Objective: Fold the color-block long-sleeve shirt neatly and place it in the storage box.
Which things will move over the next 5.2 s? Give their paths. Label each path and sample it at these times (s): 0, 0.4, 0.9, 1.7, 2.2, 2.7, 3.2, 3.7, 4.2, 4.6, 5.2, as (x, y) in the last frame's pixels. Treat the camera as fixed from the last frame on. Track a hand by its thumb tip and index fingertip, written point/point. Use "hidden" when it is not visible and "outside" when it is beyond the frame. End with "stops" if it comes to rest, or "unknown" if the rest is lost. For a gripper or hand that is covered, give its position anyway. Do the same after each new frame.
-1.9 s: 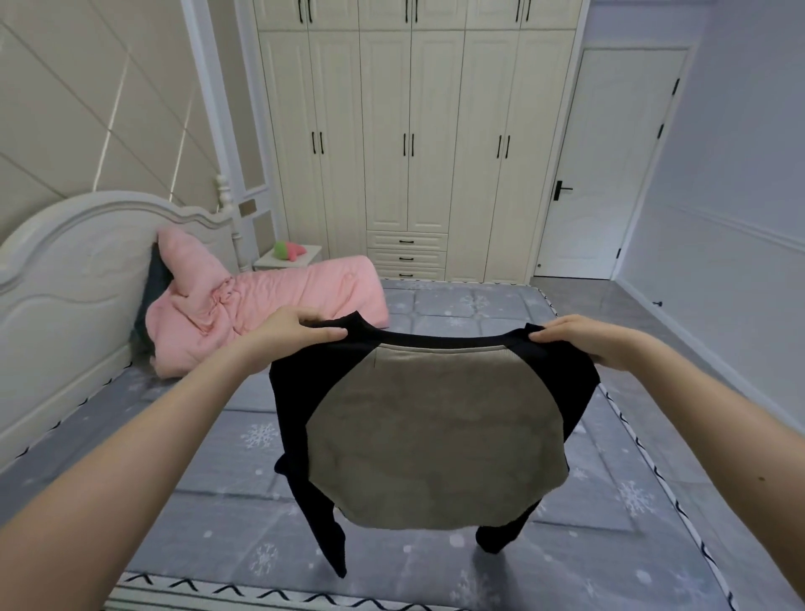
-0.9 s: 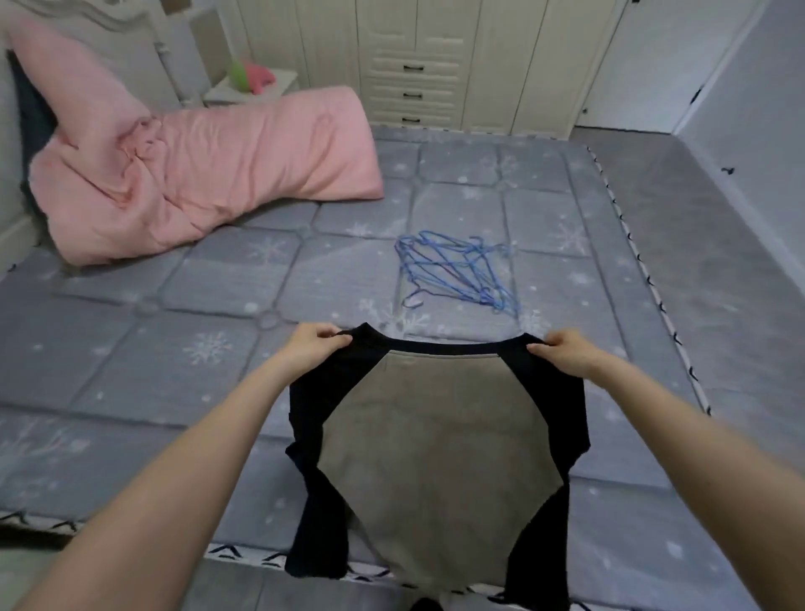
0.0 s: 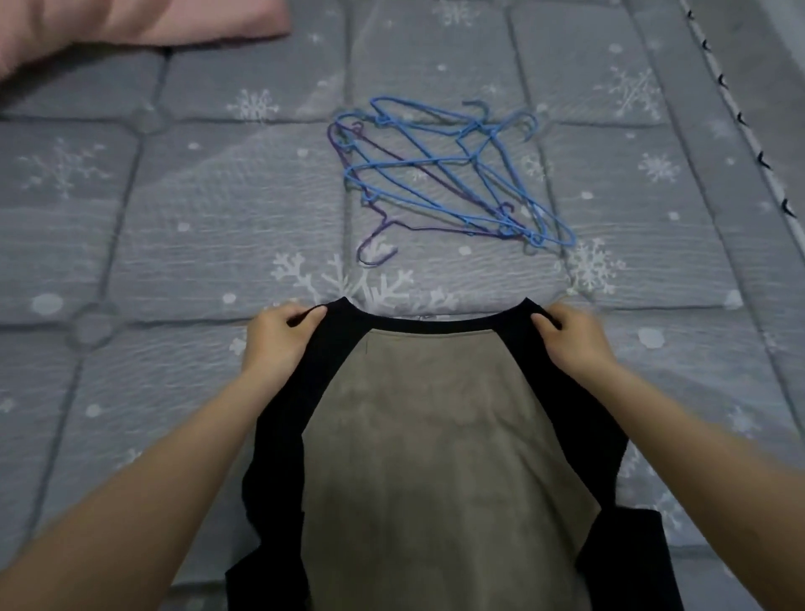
black and khaki long-sleeve shirt: (440, 466) (440, 482) (440, 515) (480, 568) (469, 536) (464, 545) (450, 550) (462, 586) outside (466, 604) (473, 609)
left hand: (322, 307)/(318, 326) (373, 336)/(342, 311) (550, 532)/(517, 450) outside/(574, 556) (589, 516)/(567, 467) (446, 610)/(430, 598) outside outside outside outside outside
right hand: (536, 312)/(536, 326) (560, 339)/(566, 337) (657, 522)/(660, 504) outside (801, 522)/outside outside outside outside outside outside outside

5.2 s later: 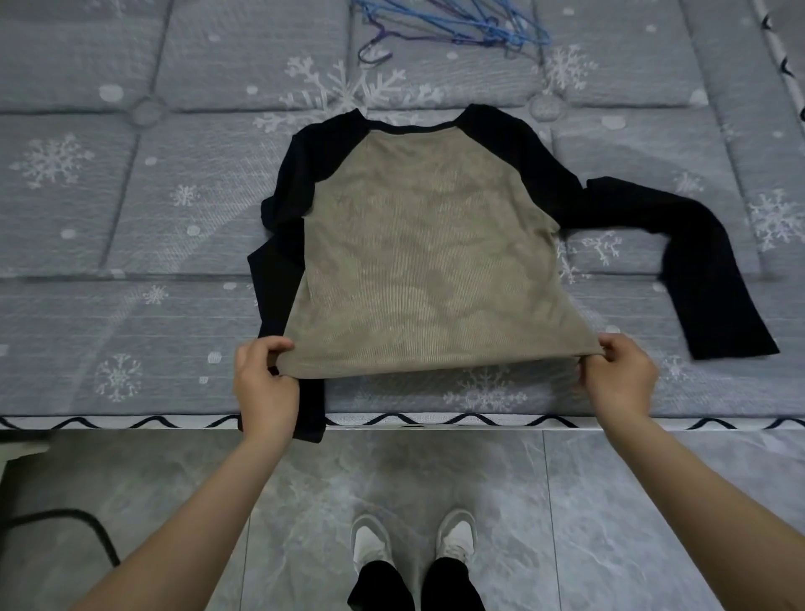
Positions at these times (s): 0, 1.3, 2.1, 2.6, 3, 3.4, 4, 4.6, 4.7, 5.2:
black and khaki long-sleeve shirt: (431, 249) (431, 265) (474, 217) (530, 161) (489, 134) (435, 225) (424, 246) (430, 261) (435, 263) (413, 233)
left hand: (275, 380)/(292, 344) (426, 344)/(408, 334) (609, 235)/(574, 216) (692, 235)/(716, 149) (534, 53)/(556, 42) (342, 177)/(346, 176) (287, 170)/(283, 161) (252, 287)/(246, 280) (275, 294)/(258, 285) (164, 235)/(160, 239)
right hand: (595, 357)/(581, 345) (567, 310)/(569, 298) (706, 266)/(722, 269) (716, 142)/(718, 166) (698, 107)/(674, 115) (557, 173)/(565, 157) (466, 189)/(478, 171) (341, 198)/(337, 184) (337, 208)/(332, 194) (337, 248)/(340, 238)

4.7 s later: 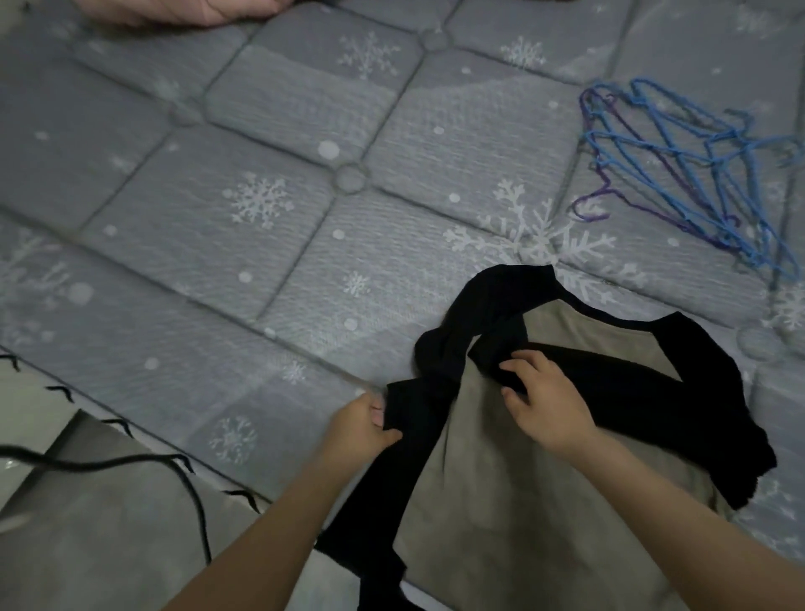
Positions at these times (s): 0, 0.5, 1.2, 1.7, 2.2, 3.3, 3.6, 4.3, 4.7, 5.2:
black and khaki long-sleeve shirt: (566, 460) (573, 456) (567, 439) (554, 426) (556, 428) (568, 453) (552, 450) (552, 449) (558, 458) (564, 511)
left hand: (401, 432)/(388, 411) (332, 345)/(327, 345) (304, 371)/(259, 335) (185, 267)/(189, 252) (193, 238)/(188, 229) (589, 327)/(607, 324) (527, 368)/(526, 346) (516, 292)/(499, 267) (511, 299)/(523, 296) (449, 431)/(481, 440)
right hand: (503, 387)/(500, 361) (482, 421)/(483, 397) (484, 378)/(486, 380) (486, 376)/(486, 381) (488, 372)/(487, 378) (756, 387)/(734, 386) (737, 438)/(755, 436) (684, 396)/(731, 343) (720, 436)/(735, 431) (756, 574)/(756, 562)

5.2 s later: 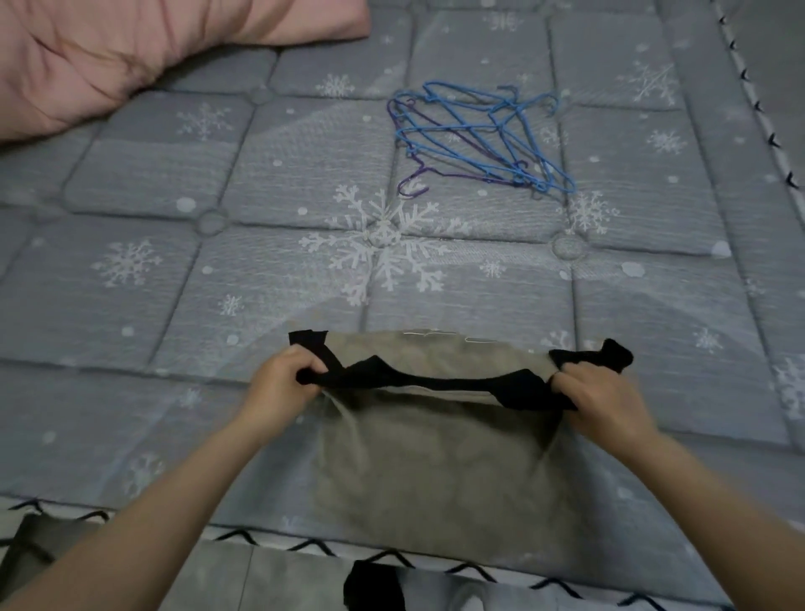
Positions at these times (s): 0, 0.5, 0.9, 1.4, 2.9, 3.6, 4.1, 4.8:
black and khaki long-sleeve shirt: (450, 428) (447, 444) (445, 448) (438, 471) (439, 464) (435, 459) (432, 451) (461, 428)
left hand: (314, 388)/(326, 379) (311, 507)/(327, 481) (336, 500)/(347, 488) (301, 565)/(317, 556) (433, 425)/(443, 377) (455, 418)/(449, 404) (451, 401)/(444, 392) (474, 356)/(473, 359)
right hand: (581, 411)/(568, 399) (565, 499)/(568, 472) (538, 505)/(522, 451) (550, 600)/(536, 582) (453, 540)/(441, 566) (452, 480)/(441, 493) (451, 467)/(447, 482) (532, 425)/(528, 432)

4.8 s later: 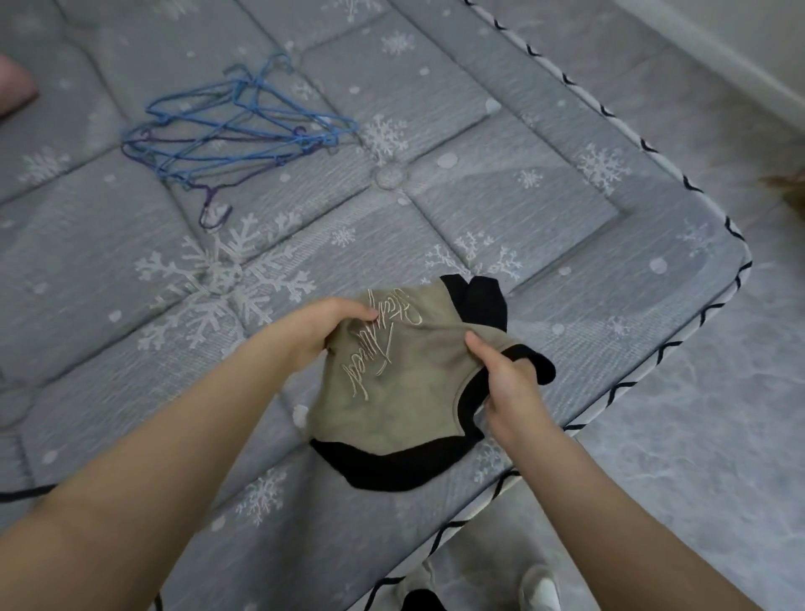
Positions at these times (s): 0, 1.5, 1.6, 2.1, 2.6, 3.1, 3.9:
black and khaki long-sleeve shirt: (415, 384) (382, 370) (385, 364) (377, 340) (380, 348) (365, 285) hidden
left hand: (380, 320)/(381, 323) (341, 334)/(315, 329) (348, 329)/(329, 328) (321, 298)/(317, 312) (342, 299)/(324, 316) (321, 260)/(313, 268) unknown
right hand: (462, 336)/(464, 343) (414, 345)/(430, 329) (413, 344)/(428, 335) (410, 291)/(413, 284) (383, 321)/(403, 297) (388, 292)/(387, 269) unknown

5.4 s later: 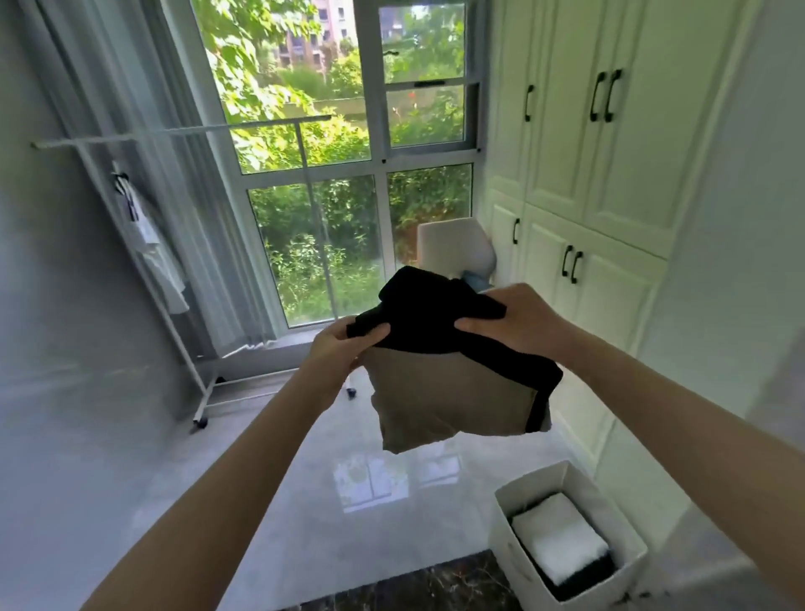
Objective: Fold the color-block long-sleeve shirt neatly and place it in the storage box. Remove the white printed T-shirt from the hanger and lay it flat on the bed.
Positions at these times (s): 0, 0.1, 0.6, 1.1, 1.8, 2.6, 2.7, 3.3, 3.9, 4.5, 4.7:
black and khaki long-sleeve shirt: (453, 359) (475, 340) (618, 360) (635, 397) (563, 499) (561, 529) (561, 530) (560, 539) (559, 542) (554, 463) (554, 463)
left hand: (389, 330)/(382, 322) (417, 317)/(419, 306) (577, 328)/(580, 327) (602, 376)/(606, 376) (555, 468)/(554, 471) (571, 493)/(566, 488) (572, 494)/(568, 485) (533, 529)/(571, 513) (533, 529)/(570, 514) (568, 402)/(566, 395) (556, 348)/(557, 348)
right hand: (456, 321)/(486, 328) (484, 308)/(519, 319) (642, 354)/(646, 363) (650, 393)/(651, 394) (580, 494)/(577, 496) (589, 519)/(589, 524) (592, 520)/(597, 524) (558, 557)/(579, 530) (559, 557)/(578, 533) (585, 410)/(586, 405) (581, 352)/(573, 353)

